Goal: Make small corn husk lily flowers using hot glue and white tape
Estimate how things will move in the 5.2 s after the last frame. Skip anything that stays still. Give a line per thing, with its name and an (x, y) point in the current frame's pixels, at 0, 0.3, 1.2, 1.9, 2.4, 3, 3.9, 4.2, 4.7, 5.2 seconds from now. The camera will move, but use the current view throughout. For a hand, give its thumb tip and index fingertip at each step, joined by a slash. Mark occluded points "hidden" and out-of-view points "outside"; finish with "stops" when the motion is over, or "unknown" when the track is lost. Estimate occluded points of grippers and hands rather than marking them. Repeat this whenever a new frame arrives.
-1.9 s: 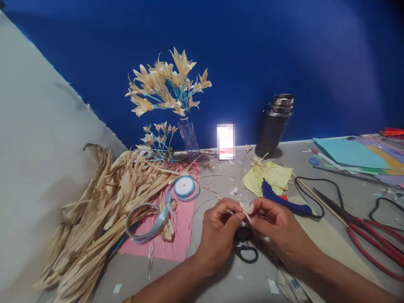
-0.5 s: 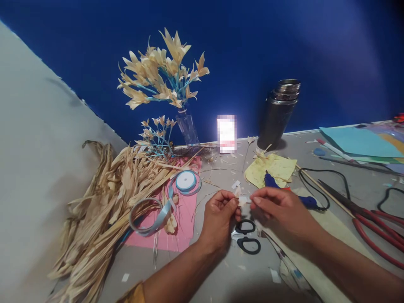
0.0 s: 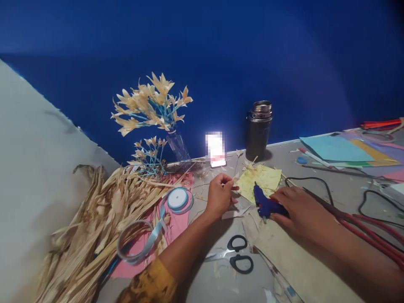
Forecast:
blue hot glue gun: (268, 205) (267, 199) (285, 180) (276, 186) (278, 187) (274, 190) (280, 186) (277, 188) (274, 190) (273, 195)
right hand: (274, 212)/(271, 203) (276, 204)/(269, 199) (288, 186)/(288, 196) (276, 195)/(272, 197) (277, 195)/(271, 195) (274, 197)/(272, 196) (279, 196)/(276, 200) (279, 199)/(275, 198) (276, 197)/(272, 194) (277, 204)/(272, 194)

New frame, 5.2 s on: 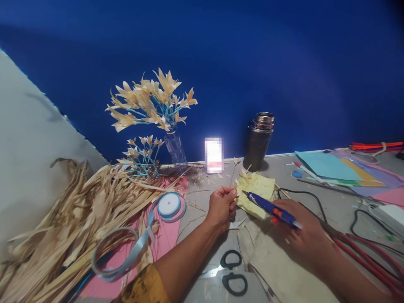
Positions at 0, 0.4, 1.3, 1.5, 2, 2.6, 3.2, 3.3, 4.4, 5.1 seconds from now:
small corn husk flower: (236, 188) (235, 187) (234, 196) (235, 200) (240, 204) (244, 207) (247, 209) (247, 209) (242, 205) (244, 206)
blue hot glue gun: (275, 210) (271, 208) (298, 226) stops
left hand: (241, 189)/(234, 194) (240, 187)/(233, 192) (241, 195)/(234, 199) (240, 199)/(233, 201) (244, 202)/(238, 207) (248, 206)/(244, 212) (251, 211)/(248, 212) (250, 210)/(248, 213) (244, 203)/(242, 211) (243, 208)/(244, 215)
right hand: (276, 219)/(271, 208) (276, 213)/(271, 207) (241, 203)/(239, 207) (242, 207)/(242, 212) (255, 196)/(254, 202) (249, 199)/(249, 206) (251, 200)/(251, 205) (251, 200)/(251, 205) (247, 206)/(247, 211) (250, 204)/(248, 210)

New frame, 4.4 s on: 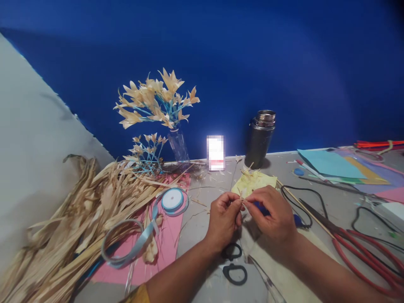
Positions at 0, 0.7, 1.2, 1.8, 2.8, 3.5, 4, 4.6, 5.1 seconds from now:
left hand: (244, 197)/(242, 205) (243, 203)/(244, 209) (248, 203)/(241, 208) (249, 205)/(250, 215) (249, 205)/(245, 215) (249, 206)/(243, 213) (246, 206)/(240, 211) (246, 206)/(241, 212) (244, 206)/(240, 209)
right hand: (247, 200)/(247, 205) (250, 198)/(248, 204) (247, 202)/(242, 194) (246, 201)/(248, 203) (249, 203)/(248, 203) (250, 200)/(249, 203) (248, 203)/(247, 208) (246, 207)/(245, 210) (247, 205)/(245, 205)

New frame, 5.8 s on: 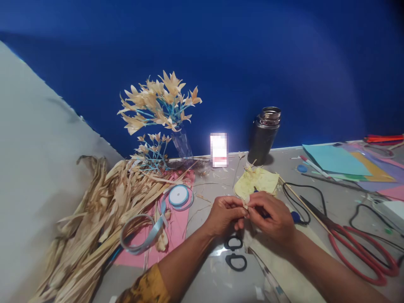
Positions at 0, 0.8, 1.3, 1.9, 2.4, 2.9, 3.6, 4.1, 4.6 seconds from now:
small corn husk flower: (246, 206) (224, 204) (211, 199) (206, 206) (204, 206) (186, 197) (109, 225) (151, 232) (160, 240)
white tape strip: hidden (232, 216) (232, 216) (232, 216) (228, 216) (228, 231) (230, 229) stops
left hand: (250, 211)/(246, 210) (226, 206)/(221, 211) (217, 201)/(213, 208) (206, 207)/(204, 210) (204, 208)/(202, 211) (190, 199)/(187, 204) (121, 220)/(119, 227) (148, 234)/(146, 241) (163, 236)/(163, 246)
right hand: (251, 204)/(249, 210) (246, 208)/(244, 212) (246, 202)/(244, 204) (239, 205)/(248, 219) (234, 208)/(234, 209) (230, 216)/(231, 221) unknown

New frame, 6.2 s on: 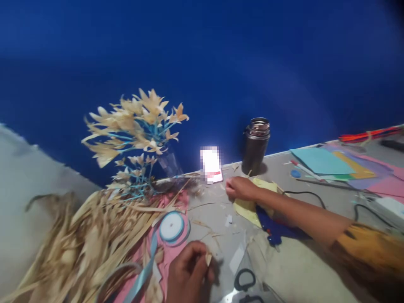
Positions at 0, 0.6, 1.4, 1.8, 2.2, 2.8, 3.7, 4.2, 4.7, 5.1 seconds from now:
small corn husk flower: (208, 258) (190, 240) (219, 235) (221, 230) (216, 218) (233, 203) (229, 203) (225, 195) (226, 195) (224, 193)
blue hot glue gun: (275, 229) (275, 229) (275, 229) (275, 229) (275, 229) (270, 228) (307, 200) (279, 208) stops
small corn husk petal: hidden hidden (229, 251) (228, 245) (221, 232) hidden hidden hidden hidden hidden
left hand: (207, 251)/(204, 261) (196, 241)/(190, 251) (225, 236)/(217, 243) (226, 232)/(218, 238) (220, 222)/(212, 228) (229, 204)/(231, 208) (228, 201)/(227, 205) (232, 197)/(225, 205) stops
right hand: (227, 193)/(225, 186) (220, 193)/(222, 194) (234, 249)/(237, 261) (234, 248)/(236, 255) (254, 235)/(254, 242) (278, 233)/(270, 222) (309, 200)/(294, 210) (278, 216)/(272, 223) unknown

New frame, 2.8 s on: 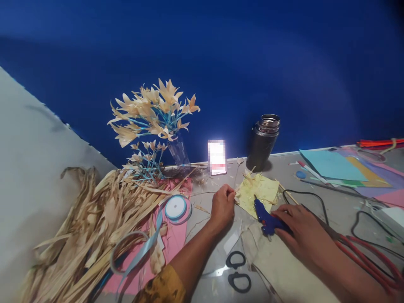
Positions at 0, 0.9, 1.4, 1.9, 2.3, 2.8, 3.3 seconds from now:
small corn husk flower: (236, 193) (232, 192) (229, 184) stops
blue hot glue gun: (270, 220) (311, 199) (281, 202) (281, 204) (282, 205) (283, 202) (289, 201)
left hand: (232, 194)/(234, 197) (232, 190)/(230, 194) (236, 187)/(229, 193) stops
right hand: (277, 226)/(271, 215) (313, 198)/(296, 206) (279, 209)/(272, 215) unknown

